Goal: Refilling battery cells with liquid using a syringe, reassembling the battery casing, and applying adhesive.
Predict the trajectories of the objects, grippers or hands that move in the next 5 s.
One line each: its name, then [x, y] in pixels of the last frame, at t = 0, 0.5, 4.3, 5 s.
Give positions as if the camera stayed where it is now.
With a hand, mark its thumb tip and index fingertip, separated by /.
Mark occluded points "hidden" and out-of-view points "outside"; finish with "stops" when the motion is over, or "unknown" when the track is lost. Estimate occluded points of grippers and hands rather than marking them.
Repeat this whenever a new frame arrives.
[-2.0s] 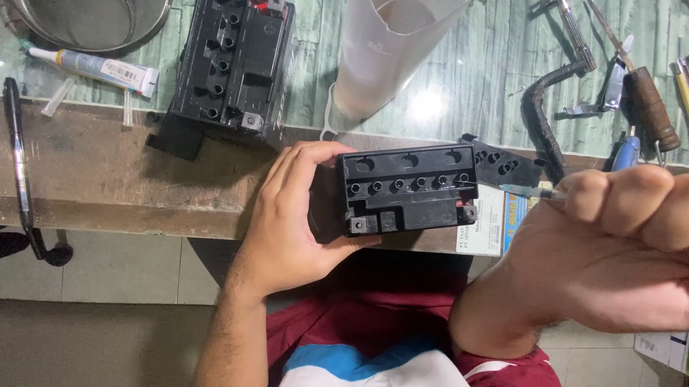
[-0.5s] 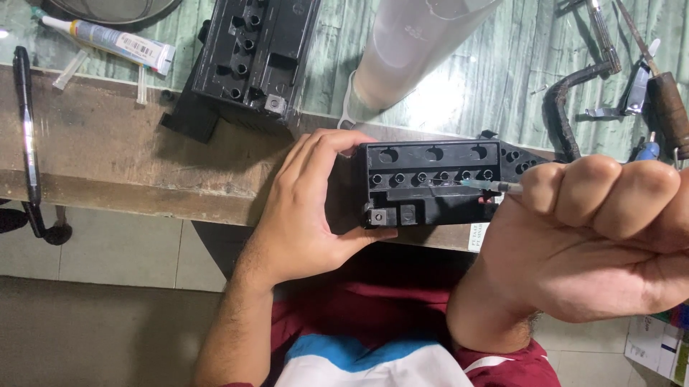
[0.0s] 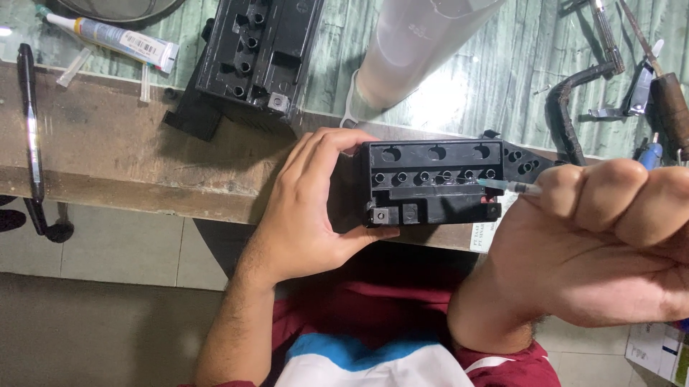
clear syringe with needle: [523, 188] [492, 187] outside outside
right hand: outside/[654, 250] outside/[622, 237] unknown

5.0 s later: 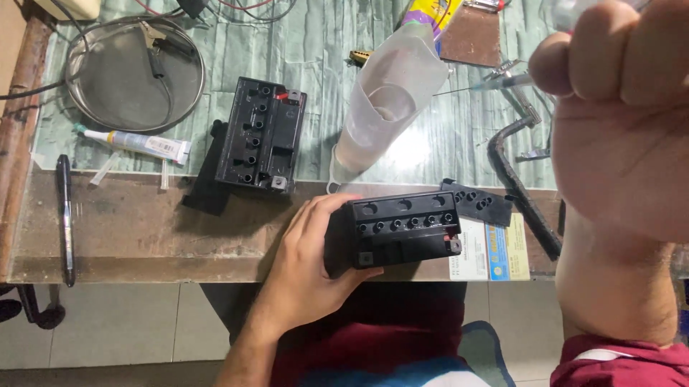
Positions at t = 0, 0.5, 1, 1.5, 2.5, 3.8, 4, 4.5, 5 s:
clear syringe with needle: [519, 81] [495, 109] [480, 128] [469, 141] stops
small black rubber cap: hidden hidden hidden [462, 203] [463, 318] [373, 232] [371, 234] [365, 239] [363, 232]
left hand: [382, 266]/[357, 198] [388, 270]/[359, 201] [390, 267]/[360, 202] [391, 268]/[361, 201] [455, 339]/[462, 329] [347, 227]/[347, 233] [342, 231]/[355, 235] [324, 222]/[335, 253] [332, 220]/[326, 260]
right hand: outside/[673, 122] [531, 170]/[511, 181] [465, 196]/[467, 190] [459, 210]/[468, 200] [464, 320]/[467, 324] [479, 264]/[481, 260] [442, 260]/[436, 259] [393, 260]/[378, 233] [398, 259]/[376, 225]

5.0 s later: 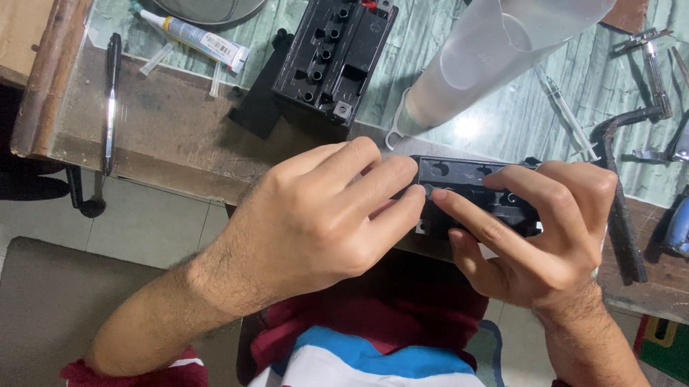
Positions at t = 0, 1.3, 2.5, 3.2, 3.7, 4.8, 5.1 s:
small black rubber cap: hidden [607, 198] [569, 204] [554, 198] [538, 206] hidden hidden
left hand: [396, 165]/[374, 213] [464, 250]/[428, 191] [593, 172]/[536, 215] [552, 180]/[537, 192] [524, 166]/[519, 196] [530, 230]/[535, 197] [535, 243]/[538, 200]
right hand: [460, 234]/[440, 187] [620, 202]/[619, 194] [555, 206]/[559, 204] [564, 205]/[565, 196] [546, 209]/[548, 204] [651, 208]/[638, 196] [589, 194]/[606, 177]

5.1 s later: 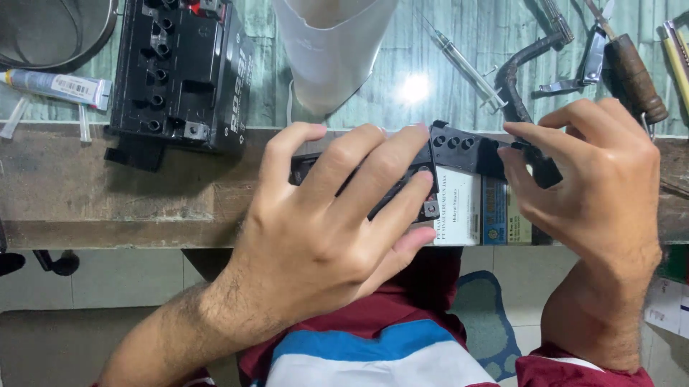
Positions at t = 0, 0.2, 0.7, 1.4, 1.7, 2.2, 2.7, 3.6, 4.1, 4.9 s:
small black rubber cap: [490, 146] [491, 145] [481, 204] [416, 181] [414, 181] [410, 179] [412, 178] [402, 175] stops
left hand: [429, 219]/[412, 178] [428, 214]/[413, 176] [441, 235]/[438, 220] [359, 151]/[362, 202] [350, 157]/[359, 208] [369, 162]/[378, 181] [375, 174]/[394, 164] [366, 221]/[374, 187] [376, 222]/[374, 186] [380, 227]/[388, 184]
right hand: [502, 144]/[512, 124] [490, 144]/[501, 136] [491, 198]/[482, 183] [440, 178]/[426, 176] [428, 180]/[419, 174] [427, 183]/[415, 173] [435, 182]/[416, 175] [438, 175]/[409, 175] [427, 190]/[410, 182] [535, 159]/[517, 126]

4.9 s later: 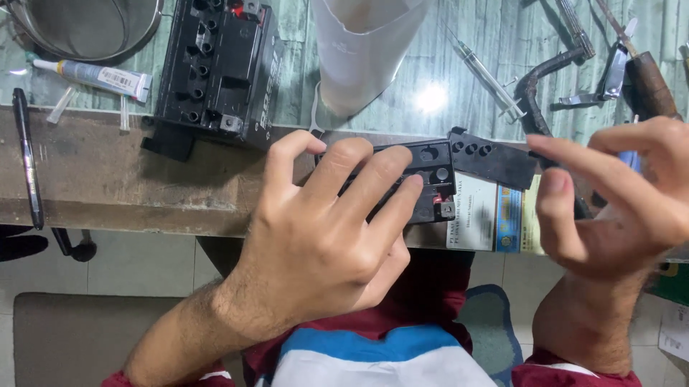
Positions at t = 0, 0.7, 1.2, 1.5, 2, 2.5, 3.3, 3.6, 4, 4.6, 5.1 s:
small black rubber cap: [484, 151] [487, 150] [436, 211] [346, 201] [334, 179] [337, 187] [339, 184] [336, 184] [338, 181] hidden hidden
small black rubber cap: [470, 149] [470, 149] hidden hidden hidden hidden hidden hidden hidden hidden [479, 168]
left hand: [400, 220]/[410, 179] [406, 224]/[414, 184] [377, 213]/[372, 209] [337, 201]/[330, 200] [332, 180]/[324, 180] [336, 182]/[328, 187] [318, 197]/[329, 188] [319, 198]/[326, 190] [322, 206]/[330, 184] [327, 216]/[347, 186] [350, 232]/[354, 192]
right hand: [553, 165]/[536, 133] [489, 150]/[494, 149] [425, 206]/[454, 206] [347, 199]/[360, 195] [347, 175]/[350, 181] [359, 176]/[352, 189] [388, 183]/[357, 186] [379, 191]/[352, 185] [403, 208]/[384, 174] [491, 155]/[498, 133] [477, 163]/[482, 160]

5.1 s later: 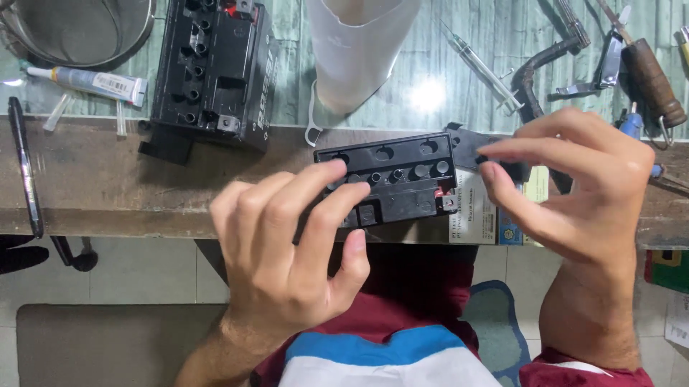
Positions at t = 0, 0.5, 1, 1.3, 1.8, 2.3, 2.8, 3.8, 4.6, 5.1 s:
small black rubber cap: [481, 160] [436, 191] [403, 175] [403, 172] [398, 174] [389, 172] [378, 176] [388, 174] stops
small black rubber cap: hidden hidden hidden hidden hidden hidden hidden hidden [454, 133] [476, 127]
left hand: [355, 228]/[357, 188] [420, 191]/[421, 188] [389, 154]/[404, 163] [391, 157]/[403, 165] [387, 165]/[399, 163] [370, 175]/[379, 171] [370, 180]/[374, 177] [414, 216]/[383, 177] [434, 243]/[397, 160] [379, 204]/[371, 180]
right hand: [480, 155]/[485, 151] [440, 183]/[436, 183] [434, 169]/[421, 166] [431, 171]/[415, 167] [420, 174]/[410, 170] [427, 176]/[407, 168] [412, 204]/[394, 180] [416, 215]/[404, 177] [454, 141]/[461, 127] [480, 124]/[482, 120]

